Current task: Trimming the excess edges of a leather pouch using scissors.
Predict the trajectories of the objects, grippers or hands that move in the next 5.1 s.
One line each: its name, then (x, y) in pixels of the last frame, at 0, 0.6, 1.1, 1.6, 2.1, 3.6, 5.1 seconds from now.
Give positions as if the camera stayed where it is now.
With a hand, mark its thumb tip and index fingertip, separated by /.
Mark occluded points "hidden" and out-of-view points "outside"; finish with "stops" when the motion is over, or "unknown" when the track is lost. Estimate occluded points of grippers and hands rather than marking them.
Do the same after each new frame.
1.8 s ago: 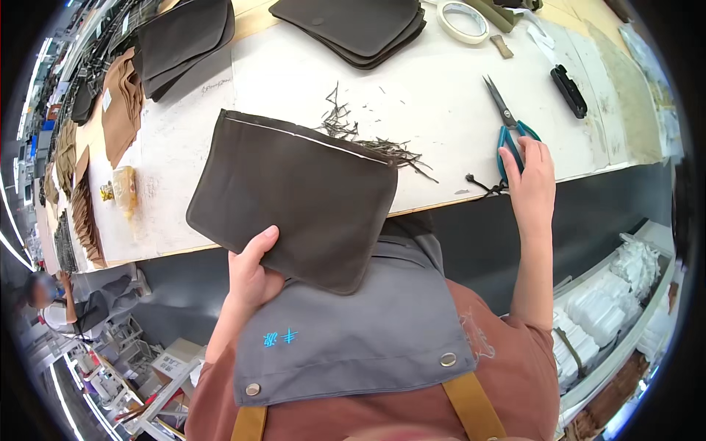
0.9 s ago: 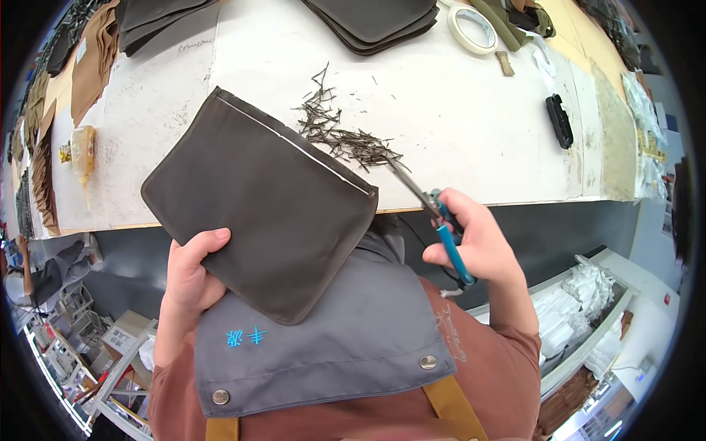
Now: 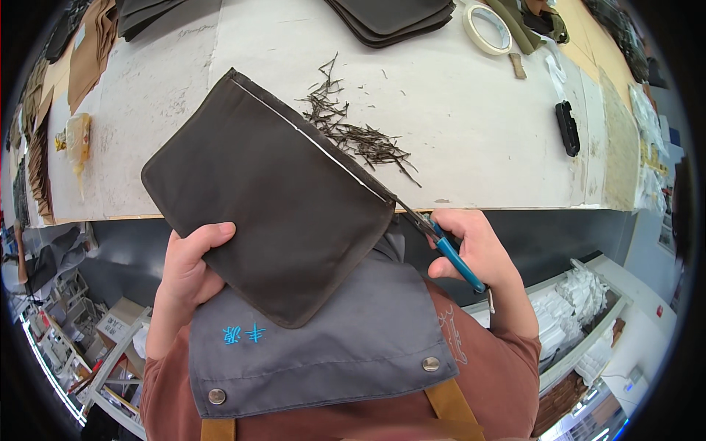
dark brown leather pouch: (269, 200) (263, 193) (259, 189) (264, 189) (264, 187) (265, 181) (268, 180)
left hand: (222, 229)/(235, 192) (227, 228)/(235, 190) (225, 225)/(232, 189) (225, 223)/(234, 189) (225, 221)/(233, 188) (238, 221)/(246, 184) (241, 223)/(249, 182)
right hand: (421, 280)/(447, 242) (416, 279)/(455, 244) (417, 274)/(446, 232) (414, 276)/(449, 229) (412, 272)/(452, 228) stops

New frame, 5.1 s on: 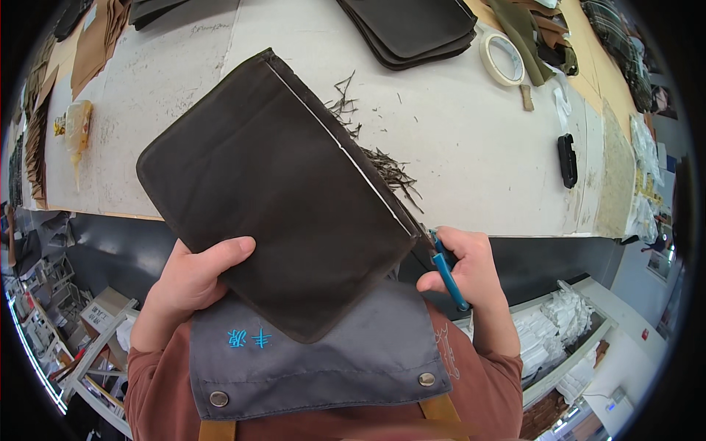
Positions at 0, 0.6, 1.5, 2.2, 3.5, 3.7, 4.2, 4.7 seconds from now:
dark brown leather pouch: (276, 198) (281, 201) (282, 197) (288, 196) (288, 190) (291, 189) stops
teal-handled scissors: (431, 247) (427, 241) (430, 244) (426, 234) (428, 224) (428, 225) (427, 218) (427, 219)
left hand: (248, 242)/(255, 198) (255, 251)/(259, 204) (254, 248)/(260, 203) (262, 246)/(276, 215) (264, 247)/(272, 204) stops
right hand: (410, 291)/(450, 259) (401, 289)/(442, 250) (399, 282)/(445, 260) (398, 279)/(442, 247) (402, 272)/(442, 244) (400, 271)/(442, 239) (394, 259)/(439, 232) (399, 260)/(440, 230)

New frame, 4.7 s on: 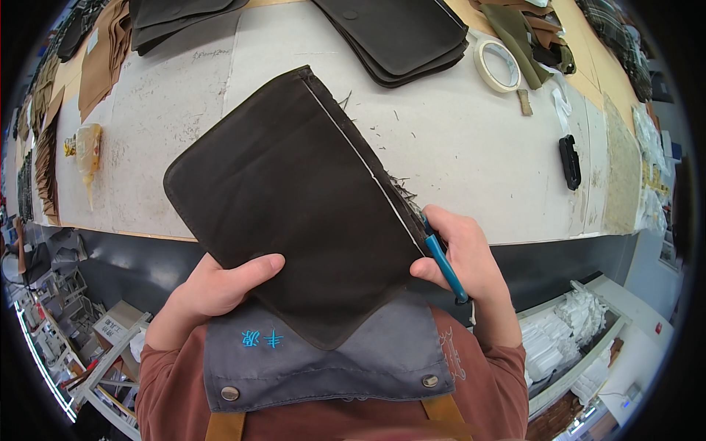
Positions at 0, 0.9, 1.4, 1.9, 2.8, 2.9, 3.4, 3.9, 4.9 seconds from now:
dark brown leather pouch: (300, 207) (299, 206) (303, 205) (305, 205) (310, 206) (310, 206) (314, 205) (314, 205) (321, 205)
teal-handled scissors: (427, 233) (427, 230) (429, 231) (421, 218) (424, 216) (422, 212) (421, 203) (422, 204) (419, 186)
left hand: (275, 265)/(283, 225) (276, 263)/(284, 221) (279, 256)/(293, 231) (283, 256)/(298, 233) (288, 256)/(300, 232) (289, 256)/(301, 232) (294, 258)/(306, 233) (293, 257)/(306, 231) (299, 258)/(314, 233)
right hand: (399, 274)/(441, 242) (397, 272)/(442, 247) (399, 275)/(443, 247) (389, 263)/(437, 234) (392, 261)/(441, 236) (390, 258)/(438, 230) (387, 245)/(440, 221) (388, 246)/(441, 226) (382, 228)/(440, 212)

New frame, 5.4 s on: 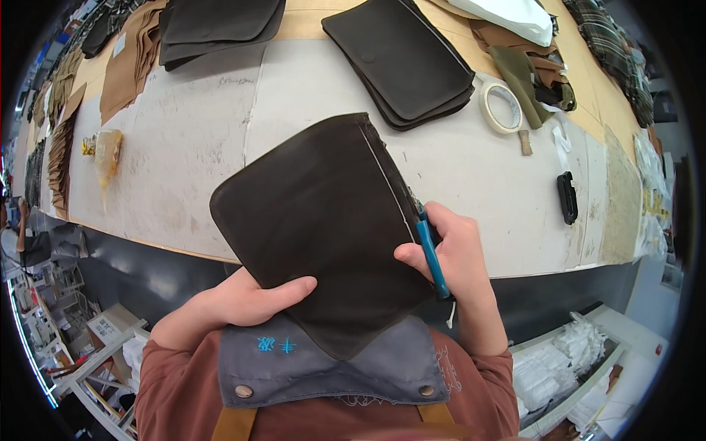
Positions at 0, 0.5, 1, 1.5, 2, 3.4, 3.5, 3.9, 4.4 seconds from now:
dark brown leather pouch: (333, 234) (337, 234) (337, 232) (331, 231) (336, 232) (333, 230) (331, 230) (323, 229) (321, 224)
teal-handled scissors: (420, 217) (411, 196) (414, 196) (423, 196) (419, 202) (410, 192) (410, 193) (405, 187) (416, 161)
left hand: (312, 281)/(324, 260) (316, 280)/(326, 253) (316, 279)/(325, 252) (315, 279)/(322, 255) (318, 279)/(327, 253) (318, 279)/(331, 253) (318, 278)/(330, 252) (307, 275)/(312, 251) (291, 270)/(298, 245)
right hand: (386, 254)/(436, 242) (376, 230)/(431, 224) (379, 229)/(433, 226) (393, 231)/(431, 218) (388, 237)/(429, 224) (379, 224)/(425, 218) (381, 224)/(426, 220) (379, 218)/(420, 222) (393, 208)/(402, 192)

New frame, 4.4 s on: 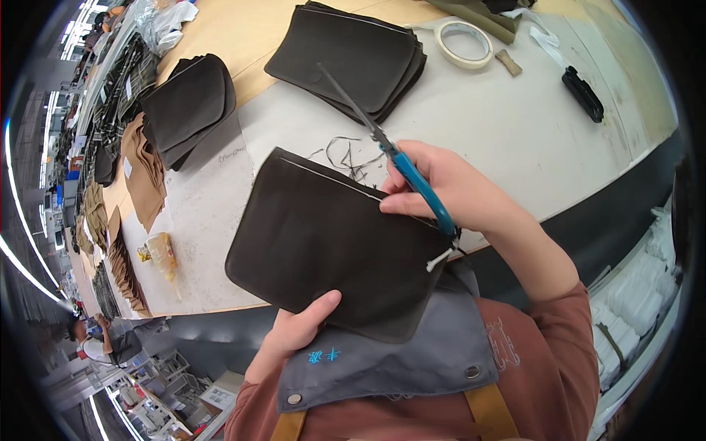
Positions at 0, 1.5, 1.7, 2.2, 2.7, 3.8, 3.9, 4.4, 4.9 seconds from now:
dark brown leather pouch: (338, 245) (325, 272) (324, 270) (318, 265) (325, 266) (330, 261) stops
teal-handled scissors: (389, 150) (413, 183) (399, 178) (382, 169) (426, 227) (433, 226) stops
left hand: (332, 292)/(335, 267) (292, 313)/(290, 276) (300, 313)/(294, 278) (301, 311)/(297, 281) (301, 313)/(306, 284) (308, 306)/(317, 284) (308, 305)/(317, 281) (311, 306)/(316, 279) (310, 302)/(320, 288)
right hand: (387, 204)/(394, 184) (399, 235)/(409, 210) (390, 226)/(391, 203) (380, 224)/(390, 193) (425, 275)/(447, 231) (427, 272)/(467, 235) (427, 272)/(468, 235) (427, 268)/(461, 232) (428, 272)/(469, 234)

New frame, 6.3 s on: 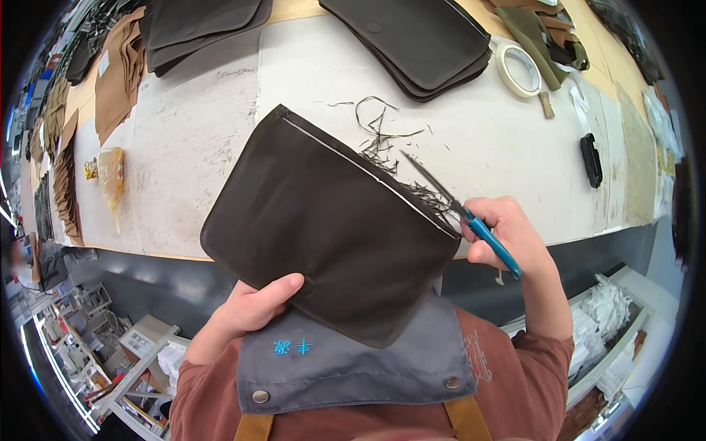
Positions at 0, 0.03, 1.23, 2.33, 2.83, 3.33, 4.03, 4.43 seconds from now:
dark brown leather pouch: (330, 226) (331, 226) (340, 228) stops
teal-handled scissors: (466, 214) (467, 211) (452, 205) (451, 205) (452, 206) (451, 206) (439, 191) (438, 193)
left hand: (294, 274)/(309, 252) (295, 275)/(311, 254) (309, 279)/(327, 255) (309, 276)/(327, 252) (310, 280)/(326, 249) (310, 276)/(329, 255) (317, 280)/(333, 252) (316, 275)/(335, 256)
right hand: (456, 261)/(482, 237) (458, 258)/(483, 234) (437, 247)/(464, 222) (438, 249)/(463, 222) (438, 248)/(464, 225) (439, 248)/(465, 223) (423, 237)/(459, 208) (422, 235)/(459, 214)

